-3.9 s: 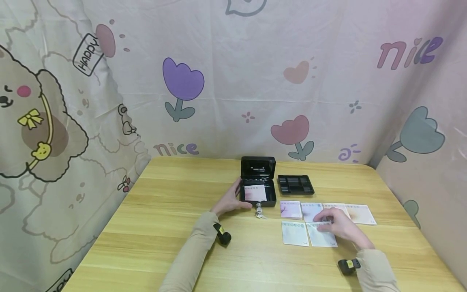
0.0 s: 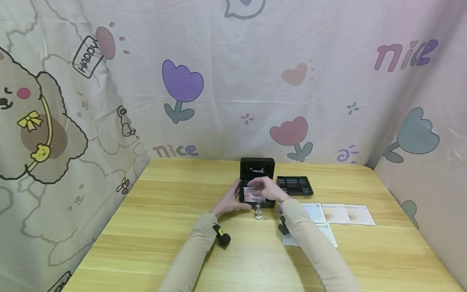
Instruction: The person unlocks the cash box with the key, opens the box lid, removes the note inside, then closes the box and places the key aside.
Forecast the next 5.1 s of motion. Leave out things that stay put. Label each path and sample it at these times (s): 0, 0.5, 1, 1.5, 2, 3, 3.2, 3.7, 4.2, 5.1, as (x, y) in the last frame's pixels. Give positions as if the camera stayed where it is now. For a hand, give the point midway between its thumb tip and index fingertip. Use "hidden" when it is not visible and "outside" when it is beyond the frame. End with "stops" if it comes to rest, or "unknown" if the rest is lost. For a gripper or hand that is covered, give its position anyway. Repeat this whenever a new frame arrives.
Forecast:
pink banknote: (254, 195) (254, 195) (255, 195) (254, 194) (254, 195) (255, 195) (254, 195) (255, 194) (255, 193) (264, 192)
right hand: (246, 191) (246, 193) (246, 194) (246, 194) (246, 194) (246, 194) (246, 194) (245, 193) (246, 190) (254, 182)

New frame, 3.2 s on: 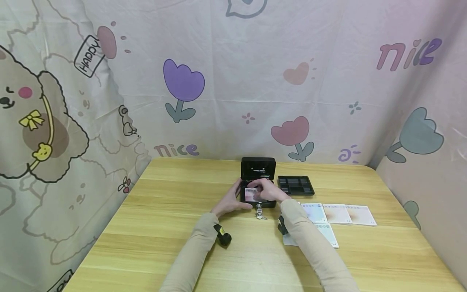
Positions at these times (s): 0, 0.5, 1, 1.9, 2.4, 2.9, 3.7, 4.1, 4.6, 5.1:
pink banknote: (255, 195) (256, 194) (256, 193) (265, 192) (298, 211) (333, 225) (353, 235) stops
right hand: (247, 194) (246, 193) (247, 190) (255, 182) (287, 200) (324, 212) (344, 225) (342, 227) stops

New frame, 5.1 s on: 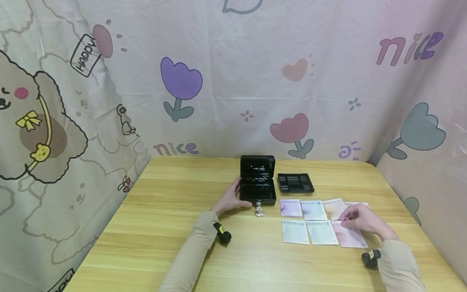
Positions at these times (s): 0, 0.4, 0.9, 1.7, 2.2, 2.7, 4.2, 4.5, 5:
right hand: (340, 227) (340, 227) (335, 217) (318, 200) (303, 191) (295, 185) stops

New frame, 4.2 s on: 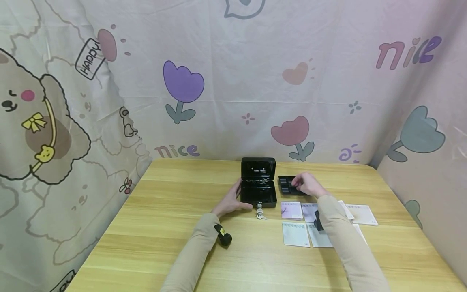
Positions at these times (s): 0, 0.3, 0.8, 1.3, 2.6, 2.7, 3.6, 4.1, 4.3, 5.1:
black coin tray: (296, 186) (296, 186) (296, 185) (294, 187) (260, 191) (259, 191) stops
right hand: (294, 189) (294, 189) (294, 188) (290, 191) (258, 193) (256, 193) (254, 193) (254, 194) (251, 192) (273, 166)

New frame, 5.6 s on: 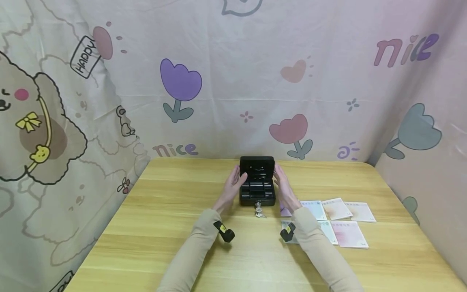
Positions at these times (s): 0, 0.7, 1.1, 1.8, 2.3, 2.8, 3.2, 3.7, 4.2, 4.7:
black cash box: (258, 189) (253, 191) (253, 193) (253, 194) (253, 194) (253, 194) (253, 194) (252, 193) (247, 191) (244, 189)
left hand: (237, 170) (227, 177) (227, 184) (227, 189) (231, 191) (234, 193) (235, 191) (235, 191) (232, 190) (230, 190)
right hand: (272, 164) (270, 175) (271, 183) (270, 189) (267, 196) (265, 196) (266, 196) (264, 196) (263, 200) (257, 205)

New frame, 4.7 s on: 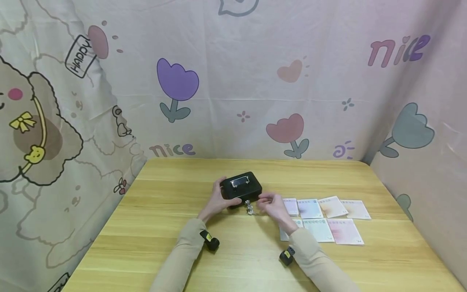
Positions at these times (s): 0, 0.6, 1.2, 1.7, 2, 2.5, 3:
right hand: (255, 204) (247, 207) (244, 211) (245, 211) (245, 211) (245, 213) (247, 214)

